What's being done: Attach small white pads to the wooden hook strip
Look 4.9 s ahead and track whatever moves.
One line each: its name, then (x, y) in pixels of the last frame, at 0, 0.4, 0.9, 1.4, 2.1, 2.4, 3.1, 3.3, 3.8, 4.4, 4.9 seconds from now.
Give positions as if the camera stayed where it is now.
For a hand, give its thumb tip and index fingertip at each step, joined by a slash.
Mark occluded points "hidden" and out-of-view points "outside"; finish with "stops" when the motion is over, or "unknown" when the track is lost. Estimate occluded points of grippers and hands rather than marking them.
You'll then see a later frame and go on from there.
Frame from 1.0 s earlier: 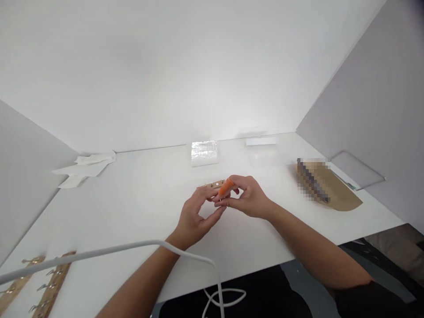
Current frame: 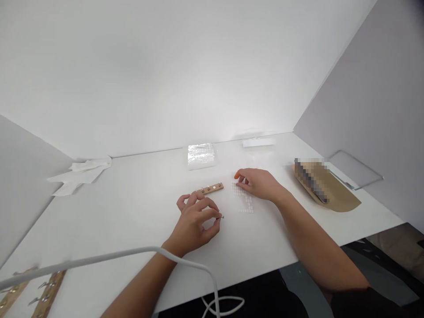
clear sheet of small white pads: (243, 196) (243, 196) (245, 202) (244, 211) (240, 209) (242, 209) (241, 216) (242, 217) (242, 216) (242, 215) (247, 206)
left hand: (215, 217)/(218, 222) (217, 215)/(221, 219) (217, 217)/(221, 221) (215, 220)/(218, 223) (218, 219)/(214, 219) (220, 222)/(214, 215) (227, 219)/(228, 219) (229, 219)/(229, 219) (228, 215)/(228, 222) (225, 212)/(226, 217) (212, 204)/(213, 207)
right hand: (239, 183)/(238, 181) (236, 188)/(237, 179) (237, 195)/(235, 182) (232, 206)/(228, 189) (232, 204)/(228, 190) (232, 204)/(228, 191) (232, 212)/(225, 195) (232, 213)/(225, 196) (232, 212)/(226, 196) (232, 211)/(226, 196) (240, 201)/(231, 191)

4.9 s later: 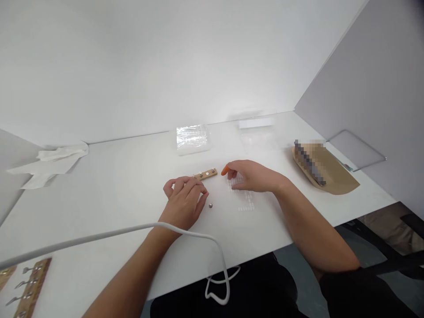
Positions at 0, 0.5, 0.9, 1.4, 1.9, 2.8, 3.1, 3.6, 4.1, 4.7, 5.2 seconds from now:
small metal peg: (211, 206) (211, 206) (209, 205) (205, 194) (200, 191) (198, 192) (197, 193) (198, 192) (199, 192) (199, 192) (208, 175)
clear sheet of small white pads: (242, 193) (241, 196) (240, 200) (239, 206) stops
left hand: (204, 193)/(205, 195) (189, 184)/(190, 186) (187, 184)/(189, 186) (192, 189)/(194, 189) (190, 190)/(193, 191) (190, 191)/(192, 193) (191, 190)/(192, 192) (192, 191)/(195, 192) (193, 193)/(198, 193) (191, 195)/(202, 192) (194, 192)/(198, 175)
right hand: (235, 188)/(225, 178) (215, 210)/(206, 195) (210, 208)/(211, 208) (208, 199)/(210, 198) (200, 199)/(204, 195) (196, 201)/(205, 201) (196, 202)/(205, 201) (197, 200)/(205, 200) (199, 198)/(206, 198) (200, 198)/(208, 200) (210, 178)/(210, 178)

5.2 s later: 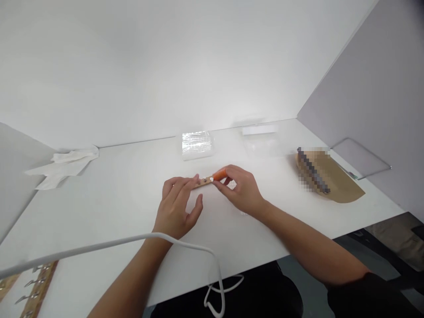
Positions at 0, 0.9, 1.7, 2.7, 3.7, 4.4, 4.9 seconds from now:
small metal peg: hidden hidden (214, 175) (221, 168) (225, 191) stops
left hand: (198, 196)/(203, 179) (197, 189)/(193, 172) (197, 187)/(192, 174) (209, 202)/(216, 195) (221, 214)/(227, 211) (222, 213)/(223, 215) (219, 211)/(223, 214)
right hand: (215, 183)/(214, 183) (210, 178)/(210, 176) (214, 180)/(210, 170) (224, 171)/(226, 157) (228, 196)/(224, 190) (225, 196)/(223, 189) (225, 197)/(223, 189)

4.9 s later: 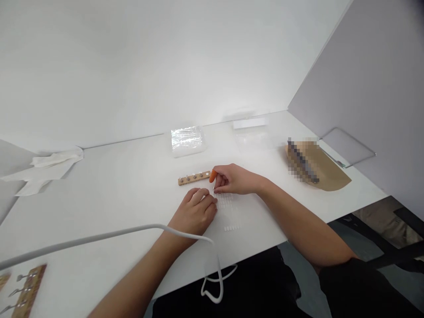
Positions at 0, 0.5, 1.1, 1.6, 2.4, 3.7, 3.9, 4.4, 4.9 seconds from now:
small metal peg: (215, 188) (213, 188) (200, 195) (199, 197) (200, 199) (203, 202) (201, 198) (200, 195) (213, 166)
left hand: (211, 207)/(215, 209) (207, 201)/(209, 202) (193, 190)/(195, 190) (195, 193)/(198, 193) (195, 197)/(201, 196) (199, 207)/(204, 203) (199, 203)/(202, 198) (195, 201)/(202, 195) (184, 186)/(181, 172)
right hand: (216, 193)/(213, 185) (214, 193)/(214, 184) (199, 205)/(208, 189) (199, 205)/(210, 188) (202, 208)/(212, 189) (200, 215)/(210, 197) (199, 207)/(211, 196) (198, 202)/(211, 192) (212, 168)/(220, 163)

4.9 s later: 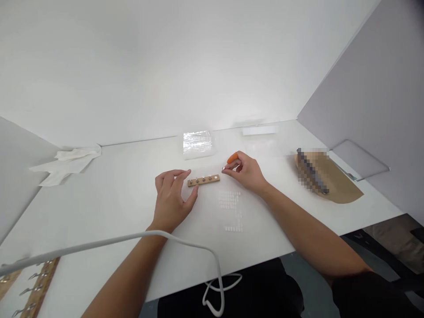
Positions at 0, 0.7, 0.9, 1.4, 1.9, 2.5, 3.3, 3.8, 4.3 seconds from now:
small metal peg: (223, 169) (215, 174) (216, 174) (216, 173) (216, 173) (216, 176) (216, 173) (225, 178) (224, 178)
clear sheet of small white pads: (231, 210) (231, 210) (231, 210) (231, 210) (231, 210) (231, 210) (234, 172) hidden hidden
left hand: (194, 187)/(192, 172) (198, 184)/(194, 173) (198, 184)/(194, 174) (198, 184)/(193, 176) (197, 184)/(193, 177) (197, 184)/(192, 176) (198, 185)/(192, 175) (200, 191)/(197, 187) (200, 192)/(198, 190)
right hand: (222, 171)/(230, 166) (215, 177)/(219, 173) (216, 178)/(219, 173) (217, 176)/(219, 171) (217, 176)/(219, 172) (221, 186)/(222, 170) (234, 161)/(233, 160) (215, 187)/(213, 178) (217, 185)/(216, 169)

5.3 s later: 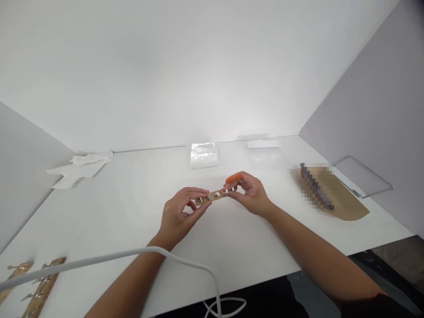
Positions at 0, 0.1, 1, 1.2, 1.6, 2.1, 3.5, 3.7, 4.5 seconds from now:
right hand: (225, 194)/(228, 185) (224, 194)/(228, 185) (223, 199)/(221, 188) (222, 199)/(220, 192) (222, 199)/(222, 194) (221, 199)/(220, 192) (229, 191)/(229, 184) (230, 190)/(229, 183) (227, 192)/(228, 178)

